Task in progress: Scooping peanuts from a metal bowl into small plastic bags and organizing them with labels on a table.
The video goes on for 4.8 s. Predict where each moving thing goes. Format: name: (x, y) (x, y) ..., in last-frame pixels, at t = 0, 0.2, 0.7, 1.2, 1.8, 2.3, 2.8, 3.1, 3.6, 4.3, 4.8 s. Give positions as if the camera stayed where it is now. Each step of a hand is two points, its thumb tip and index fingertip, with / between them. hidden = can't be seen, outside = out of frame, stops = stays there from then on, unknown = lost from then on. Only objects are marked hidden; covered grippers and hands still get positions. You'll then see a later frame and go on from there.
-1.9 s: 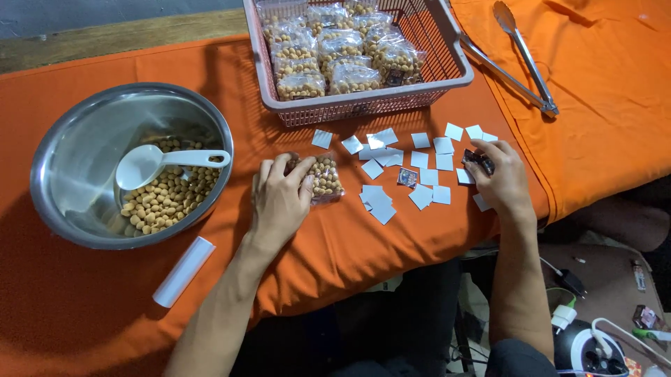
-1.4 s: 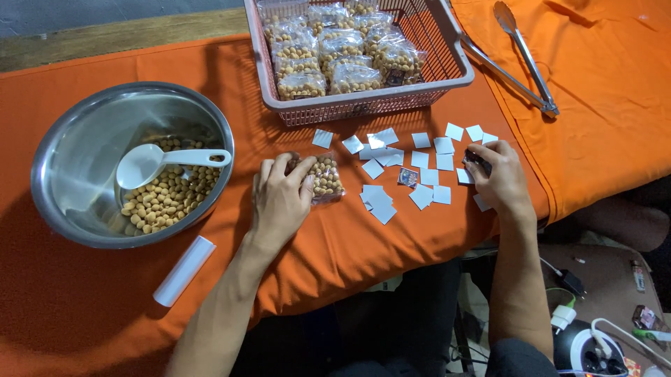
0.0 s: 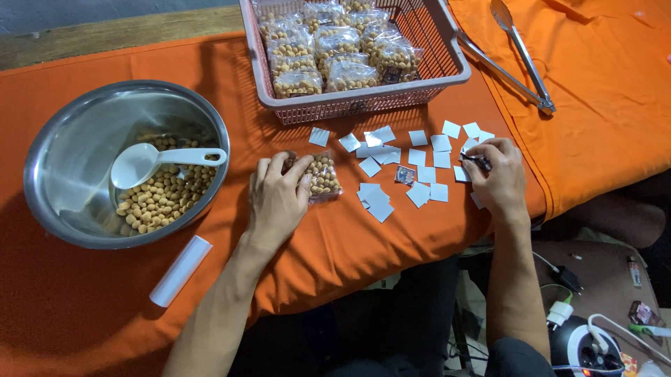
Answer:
square label with white back: hidden hidden hidden hidden hidden hidden (372, 169) (322, 164) (311, 173) (309, 170) (308, 168)
square label with white back: hidden hidden hidden hidden hidden hidden (373, 169) (331, 163) (323, 171) (320, 167) (346, 153)
left hand: (307, 179)/(310, 160) (307, 179)/(310, 160) (307, 178)/(310, 161) (307, 178)/(310, 161) (308, 178)/(310, 159) (308, 178)/(311, 160) (333, 181)/(333, 154) (316, 168)/(320, 147) (306, 166)/(312, 161) (310, 171)/(315, 168) (305, 170)/(296, 148)
right hand: (466, 163)/(471, 155) (465, 163)/(474, 153) (465, 163)/(477, 156) (468, 164)/(475, 143) (466, 164)/(476, 151) (466, 166)/(478, 156) (361, 177)/(363, 159) (326, 172)/(322, 156) (325, 183)/(312, 160) (328, 172)/(326, 173) (357, 153)/(360, 149)

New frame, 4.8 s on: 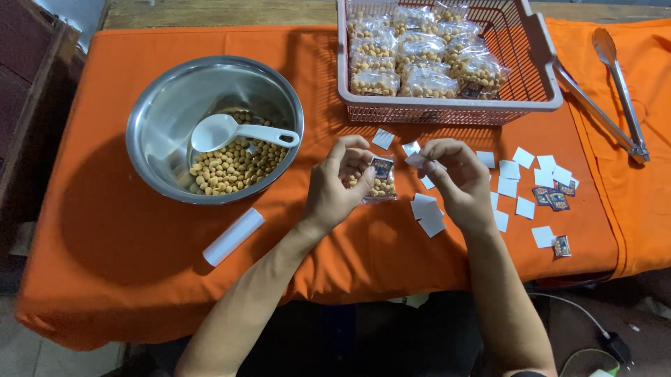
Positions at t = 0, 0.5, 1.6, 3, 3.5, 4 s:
filled clear bag of peanuts: (371, 182) (371, 182) (371, 182) (369, 176) (389, 165) (484, 82)
square label with white back: (382, 168) hidden (388, 223) stops
square label with white back: (416, 160) (423, 157) (393, 166) hidden hidden hidden
left hand: (371, 169)/(367, 146) (412, 225)/(416, 211) (368, 158)/(375, 152) (359, 182)/(360, 138) (363, 165)/(346, 119) (360, 167)/(352, 134)
right hand: (428, 163)/(431, 160) (438, 159)/(437, 144) (396, 164)/(397, 162) (372, 185)/(366, 151) (387, 172)/(366, 140) (485, 93)/(480, 69)

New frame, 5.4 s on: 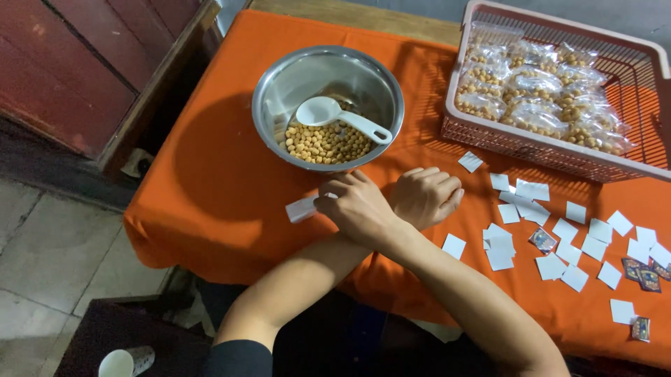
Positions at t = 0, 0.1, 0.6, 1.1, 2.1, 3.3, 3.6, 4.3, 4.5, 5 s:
small clear plastic bag: (312, 205) (313, 206) (366, 163) (452, 134) (473, 132) (486, 144) (488, 127) (453, 138) (439, 131) (452, 147)
left hand: (460, 191)/(450, 194) (460, 189)/(451, 193) (412, 166)/(408, 160) (449, 146)/(442, 121) (428, 142)/(438, 140) (429, 140)/(421, 137) (471, 171)/(453, 136) (440, 162)/(441, 145) (437, 154)/(442, 150) (435, 153)/(437, 144)
right hand: (319, 205)/(323, 206) (321, 202)/(326, 203) (397, 159)/(397, 156) (473, 134)/(464, 147) (523, 121)/(509, 133) (561, 119)/(563, 121) (490, 147)/(487, 157) (445, 167)/(451, 163) (471, 150)/(474, 148) (453, 176)/(450, 143)

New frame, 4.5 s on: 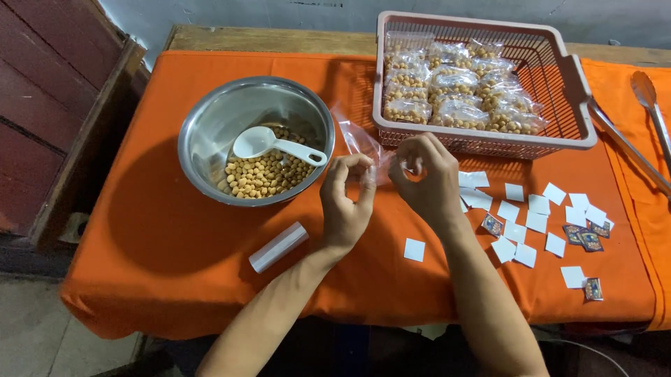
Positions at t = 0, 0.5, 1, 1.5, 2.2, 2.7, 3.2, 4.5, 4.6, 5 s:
small clear plastic bag: (364, 147) (380, 159) (393, 167) (378, 157) (384, 150) (376, 152) (374, 161) (378, 169) (379, 172) (395, 189)
left hand: (367, 169)/(369, 164) (368, 166)/(368, 157) (378, 184)/(366, 175) (360, 174)/(351, 183) (389, 184)/(376, 175) (366, 182)/(357, 189) (352, 173)/(349, 178) (359, 182)/(367, 176) (359, 180)/(365, 174) (398, 215)/(410, 167)
right hand: (399, 158)/(400, 156) (385, 187)/(375, 157) (393, 185)/(371, 145) (386, 178)/(380, 147) (395, 162)/(399, 124) (392, 160)/(397, 132) (391, 169)/(395, 163) (395, 171)/(397, 168) (394, 171)/(392, 167) (404, 177)/(396, 157)

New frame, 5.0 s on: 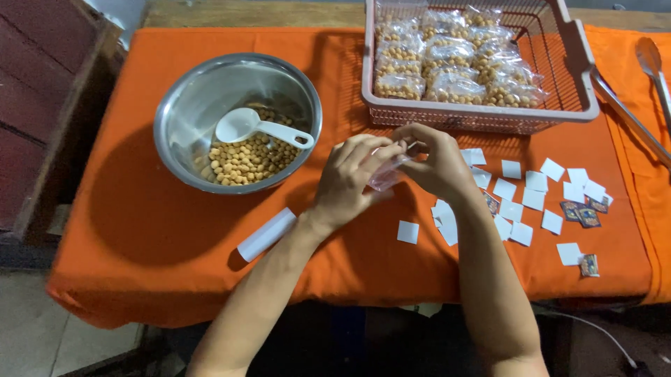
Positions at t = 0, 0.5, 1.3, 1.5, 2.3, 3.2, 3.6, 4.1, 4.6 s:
white plastic scoop: (259, 126) (259, 126) (259, 126) (244, 112) (311, 106) (365, 98) (384, 107) (288, 96) (289, 133)
small clear plastic bag: (387, 170) (368, 163) (377, 150) (379, 147) (361, 157) (352, 145) (347, 142) (353, 152) (355, 156)
left hand: (392, 196)/(402, 146) (372, 168)/(379, 143) (390, 169)/(386, 154) (373, 165)/(372, 156) (378, 167)/(375, 147) (373, 156)/(375, 131) (378, 149)/(375, 129) (378, 156)/(370, 131) (382, 154)/(373, 135)
right hand: (396, 156)/(388, 136) (387, 158)/(368, 165) (265, 139)/(269, 118) (268, 121)/(259, 111) (330, 117)/(323, 98) (388, 107)/(389, 93) (404, 116)/(407, 109) (294, 97)/(295, 96) (306, 133)/(296, 119)

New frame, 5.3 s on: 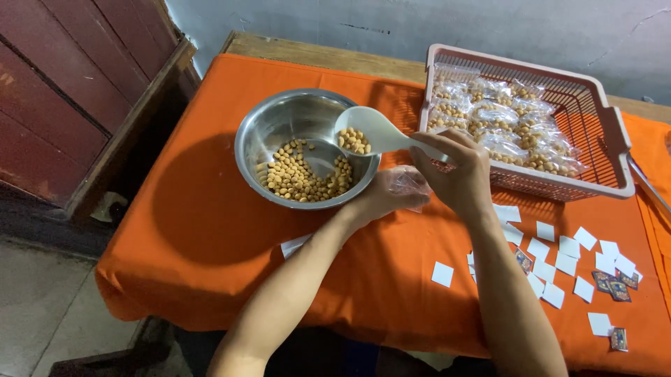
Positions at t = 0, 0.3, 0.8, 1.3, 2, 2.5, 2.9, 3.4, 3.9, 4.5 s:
white plastic scoop: (392, 137) (402, 138) (445, 155) (445, 156) (456, 153) (343, 134) (329, 174) (401, 147) (450, 160) (449, 159)
small clear plastic bag: (409, 187) (410, 185) (407, 183) (403, 185) (403, 181) (388, 191) (404, 202) (406, 183) stops
left hand: (430, 201)/(429, 182) (437, 200)/(434, 175) (432, 191)/(428, 167) (432, 192)/(432, 171) (433, 195)/(428, 172) (410, 200)/(408, 184) (415, 195)/(401, 157) (433, 201)/(429, 175) (433, 195)/(430, 173) (432, 196)/(425, 176)
right hand: (409, 149)/(411, 136) (424, 149)/(425, 138) (464, 167)/(467, 155) (465, 169)/(470, 157) (467, 171)/(478, 162) (354, 139)/(354, 137) (347, 171)/(340, 161) (426, 154)/(423, 138) (465, 173)/(469, 158) (471, 172)/(475, 160)

